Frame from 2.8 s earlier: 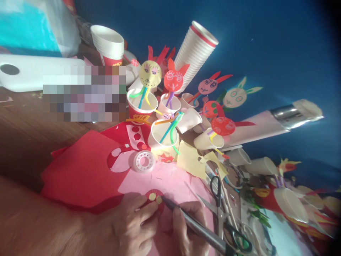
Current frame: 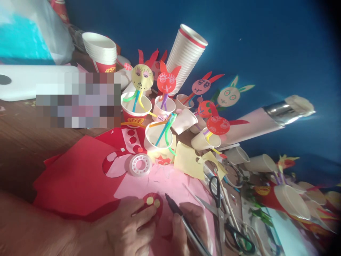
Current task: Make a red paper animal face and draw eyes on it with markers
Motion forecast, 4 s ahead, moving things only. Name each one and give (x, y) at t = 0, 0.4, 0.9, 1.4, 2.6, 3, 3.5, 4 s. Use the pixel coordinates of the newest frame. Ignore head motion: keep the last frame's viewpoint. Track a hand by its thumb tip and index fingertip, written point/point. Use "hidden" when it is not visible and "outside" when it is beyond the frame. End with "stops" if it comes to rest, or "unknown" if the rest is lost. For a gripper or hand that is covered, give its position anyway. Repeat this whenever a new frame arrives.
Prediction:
black and silver marker: (188, 226) (195, 229) (194, 232) (192, 230) (196, 231) (206, 232) (214, 233) (215, 230)
left hand: (154, 238)/(151, 239) outside/(149, 245) outside/(146, 247) outside/(146, 247) outside/(146, 249) outside/(147, 246) outside/(147, 242) outside/(144, 244)
right hand: (175, 210)/(176, 212) (173, 210)/(173, 211) (165, 210)/(166, 215) (167, 209)/(166, 214) (170, 207)/(169, 215) (176, 207)/(175, 216) (199, 209)/(194, 201) (204, 209)/(195, 207)

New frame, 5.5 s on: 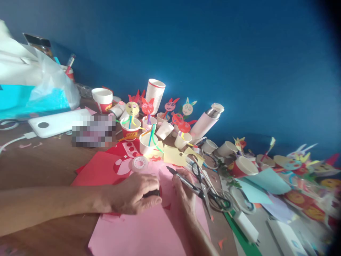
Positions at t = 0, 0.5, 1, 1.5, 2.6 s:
black and silver marker: (185, 182) (189, 187) (193, 193) (182, 197) (182, 186)
black marker cap: (151, 193) (150, 178) (149, 165) (149, 179) hidden

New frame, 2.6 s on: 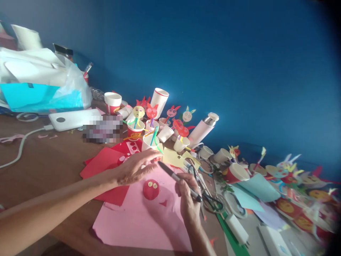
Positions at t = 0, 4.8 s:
black and silver marker: (180, 181) (186, 177)
right hand: (181, 179)/(176, 180) (187, 175)/(183, 176)

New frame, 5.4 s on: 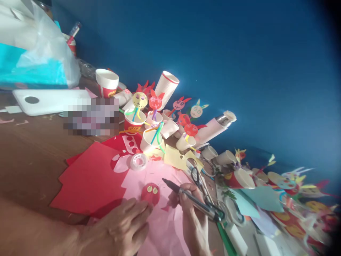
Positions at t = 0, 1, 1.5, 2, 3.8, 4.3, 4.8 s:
black and silver marker: (192, 199) (165, 218) (168, 213) (185, 206) (187, 210) (183, 210) (179, 211)
right hand: (181, 192)/(178, 196) (150, 220)/(153, 211) (157, 203)/(160, 200) (172, 198)/(169, 206) (173, 196)/(170, 197) unknown

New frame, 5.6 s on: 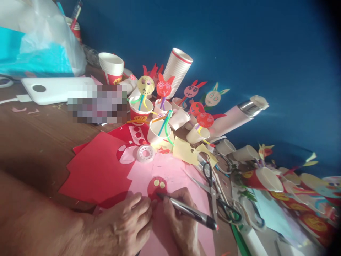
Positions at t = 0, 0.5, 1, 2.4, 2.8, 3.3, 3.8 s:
black and silver marker: (186, 210) (186, 211) (185, 210) (190, 216) (187, 218) (185, 214) (184, 214)
left hand: (149, 255)/(155, 220) outside/(154, 221) outside/(154, 220) (148, 255)/(156, 220) (143, 247)/(155, 222) (141, 240)/(156, 225) (138, 239)/(155, 223)
right hand: (166, 197)/(168, 205) (166, 198)/(169, 205) (166, 196)/(168, 205) (174, 194)/(175, 192) (163, 201)/(164, 206) stops

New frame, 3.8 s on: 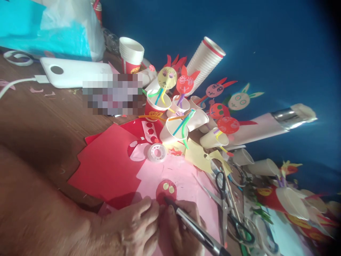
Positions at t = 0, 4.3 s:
black and silver marker: (196, 228) (207, 227)
left hand: (142, 242)/(160, 228) outside/(158, 225)
right hand: (171, 205)/(172, 210) (182, 204)/(182, 203)

